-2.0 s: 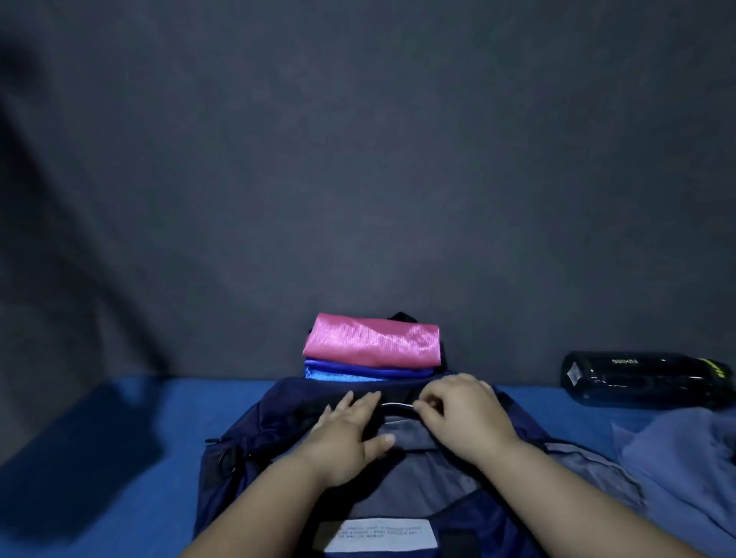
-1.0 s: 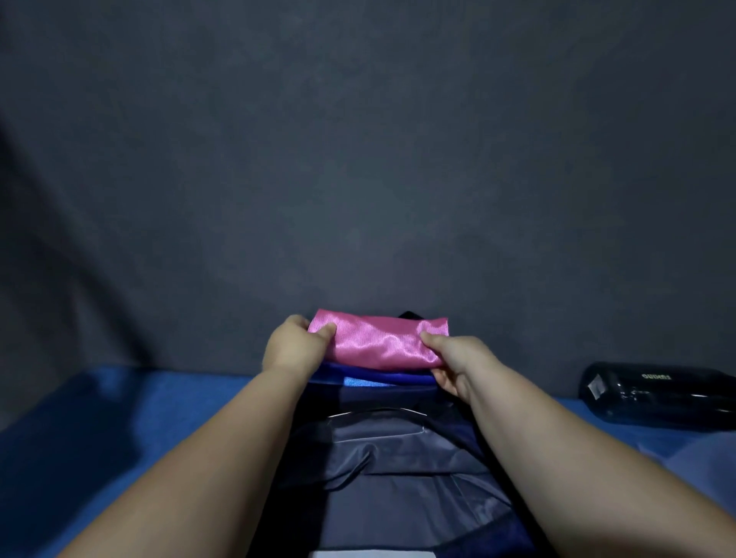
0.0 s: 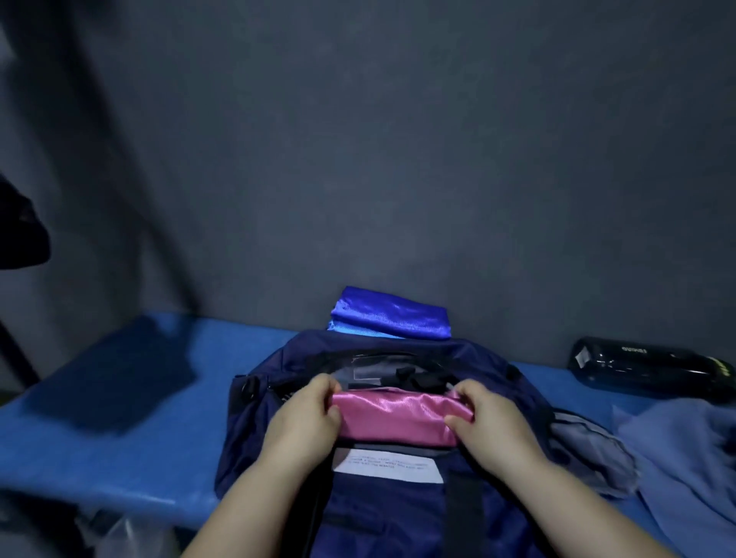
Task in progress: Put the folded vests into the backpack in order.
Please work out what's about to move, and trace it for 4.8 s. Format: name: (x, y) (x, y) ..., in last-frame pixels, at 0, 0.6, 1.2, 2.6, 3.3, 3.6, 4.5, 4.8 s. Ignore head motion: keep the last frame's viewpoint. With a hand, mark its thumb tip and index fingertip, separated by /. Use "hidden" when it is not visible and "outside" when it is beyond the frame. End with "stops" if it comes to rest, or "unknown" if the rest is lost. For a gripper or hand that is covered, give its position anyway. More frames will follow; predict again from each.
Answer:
pink folded vest: (398, 418) (399, 420) (395, 423) hidden (340, 433) stops
dark blue folded vest: (391, 313) (391, 313) (391, 313) (391, 313) (394, 313) (395, 313) (390, 311) (392, 369)
left hand: (334, 406)/(339, 393) (339, 396)/(354, 376) (339, 399)/(342, 401) (348, 382)/(328, 395) (357, 298)/(329, 309) (357, 295)/(330, 301) (350, 304)/(341, 286) (336, 371)/(344, 354)
right hand: (445, 416)/(448, 395) (443, 410)/(447, 403) (447, 427)/(439, 433) (443, 387)/(456, 400) (433, 313)/(446, 335) (425, 315)/(440, 328) (428, 320)/(446, 310) (435, 385)/(445, 335)

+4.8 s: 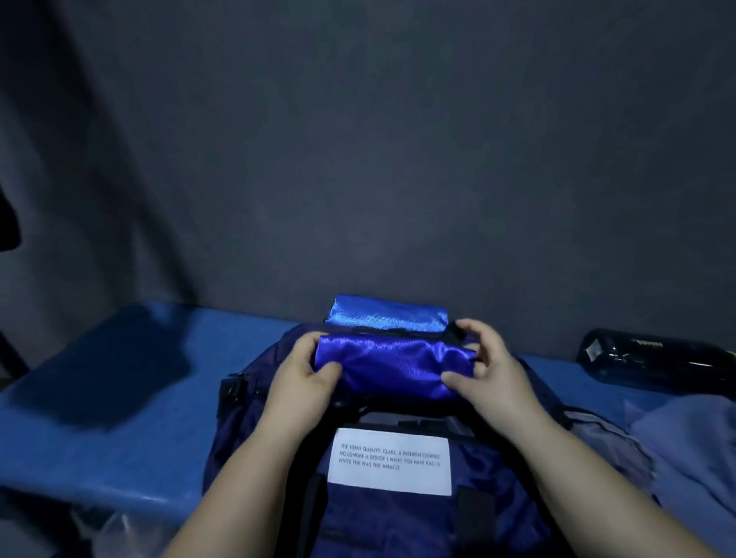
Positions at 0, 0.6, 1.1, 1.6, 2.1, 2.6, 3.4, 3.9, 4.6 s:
dark blue folded vest: (394, 364) (395, 408) (370, 406) (382, 409) (383, 410) (382, 407) (369, 411) (360, 411) (360, 411)
navy backpack: (389, 453) (389, 453) (389, 453) (400, 448) (400, 446) (401, 442) (410, 442) (406, 438) (404, 439)
left hand: (335, 365)/(343, 347) (344, 379)/(335, 385) (430, 436)/(428, 391) (440, 455)/(440, 395) (444, 456)/(433, 395) (442, 454)/(432, 392) (384, 442)/(360, 389) (374, 452)/(364, 387) (374, 452)/(364, 390)
right hand: (440, 379)/(452, 327) (432, 402)/(437, 408) (426, 405)/(441, 384) (444, 372)/(444, 366) (444, 350)/(437, 352) (455, 351)/(445, 356) (367, 351)/(372, 360) (373, 324)/(381, 347) (369, 316)/(379, 340)

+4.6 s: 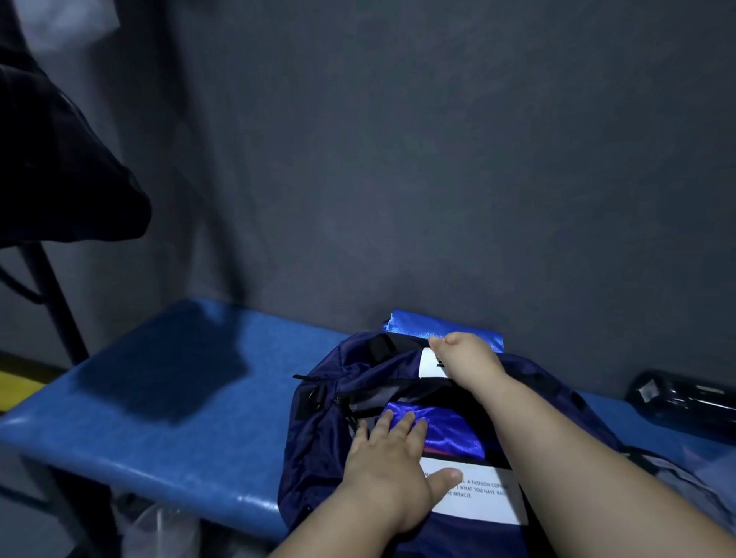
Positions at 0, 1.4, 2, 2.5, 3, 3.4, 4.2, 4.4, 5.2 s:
dark blue folded vest: (431, 430) (437, 433) (455, 444) stops
light blue folded vest: (443, 329) (443, 329) (443, 329) (443, 329) (443, 329) (445, 334) (452, 330) (457, 326) (487, 371)
navy backpack: (457, 464) (456, 463) (453, 460) (452, 462) (437, 461) stops
left hand: (463, 473)/(426, 409) (463, 476)/(428, 408) (456, 452)/(419, 386) (451, 446)/(415, 394) (439, 362)/(417, 363) (414, 320)/(380, 325) (438, 314)/(410, 301) (438, 312)/(436, 303) (440, 382)/(450, 356)
right hand: (433, 335)/(444, 359) (413, 342)/(431, 366) (437, 386)/(452, 376) (447, 394)/(445, 368) (487, 339)/(489, 340) (475, 335)/(500, 348) (468, 345)/(499, 338) (477, 334)/(495, 331) (536, 345)/(525, 337)

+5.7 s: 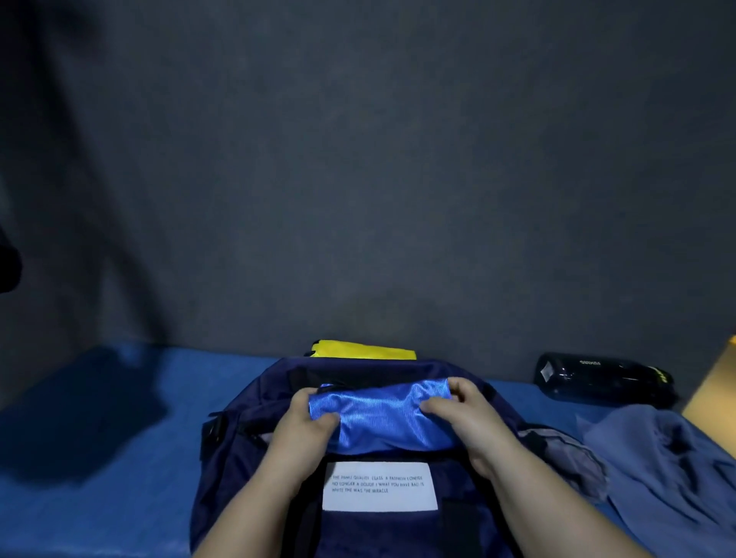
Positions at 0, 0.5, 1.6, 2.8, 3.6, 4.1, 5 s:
navy backpack: (374, 468) (374, 468) (373, 486) (376, 474) (374, 473) (369, 468) (366, 470)
left hand: (333, 411)/(329, 392) (331, 413)/(306, 381) (408, 479)/(391, 461) (393, 442)/(379, 440) (389, 446)/(376, 413) (392, 443)/(377, 413) (332, 347)/(313, 356)
right hand: (415, 403)/(427, 391) (401, 403)/(417, 398) (405, 403)/(414, 394) (406, 451)/(426, 471) (405, 460)/(398, 418) (396, 448)/(398, 424) (395, 358)/(414, 355)

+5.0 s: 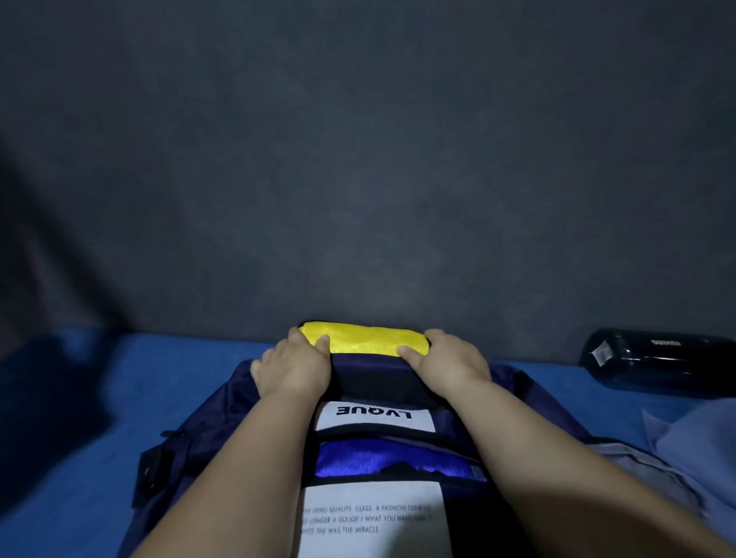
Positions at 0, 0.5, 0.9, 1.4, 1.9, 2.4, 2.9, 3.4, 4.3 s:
yellow folded vest: (365, 339) (371, 347) (374, 341) (387, 394) (379, 449) (382, 452) stops
navy backpack: (370, 474) (370, 474) (370, 474) (370, 474) (370, 474) (370, 474) (370, 474) (373, 487) (383, 486)
left hand: (320, 332)/(299, 341) (322, 342)/(306, 338) (331, 339)/(322, 308) (318, 368)/(293, 320) (405, 472)/(402, 417) (412, 503)/(411, 483) (430, 538)/(436, 510) (441, 512)/(426, 500) (364, 470)/(353, 409)
right hand: (402, 343)/(427, 336) (397, 363)/(427, 318) (393, 360)/(415, 338) (420, 390)/(451, 357) (415, 451)/(442, 400) (455, 397)/(450, 389) (457, 415)/(441, 392) (469, 363)/(449, 364) (385, 351)/(375, 348)

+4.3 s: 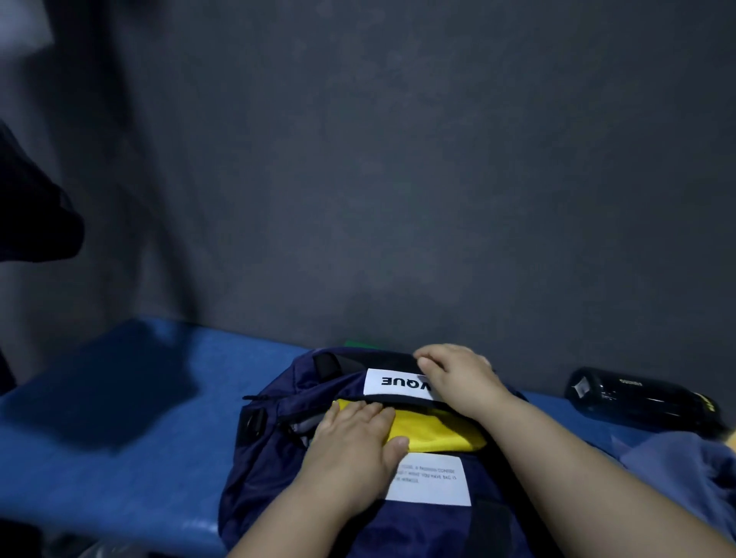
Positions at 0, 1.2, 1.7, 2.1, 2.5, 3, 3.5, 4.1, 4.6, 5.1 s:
green folded vest: (362, 344) (362, 344) (362, 344) (362, 344) (362, 344) (362, 344) (362, 344) (386, 346) (396, 330) (430, 335)
navy backpack: (405, 466) (406, 459) (403, 460) (402, 462) (399, 462) (390, 454) (391, 441) (391, 437) (390, 442) (395, 471)
left hand: (407, 431)/(395, 394) (414, 448)/(377, 413) (385, 402)/(369, 414) (385, 404)/(377, 405) (377, 389)/(373, 362) (382, 370)/(364, 345) (386, 364)/(376, 354) (382, 367)/(370, 355) (382, 369)/(369, 359) (387, 323)/(376, 332)
right hand: (421, 355)/(411, 354) (373, 372)/(384, 386) (381, 383)/(382, 373) (384, 395)/(382, 382) (396, 381)/(396, 384) (405, 360)/(398, 355) (408, 364)/(410, 381) (400, 367)/(429, 370) (411, 336)/(422, 334) (445, 346)/(450, 330)

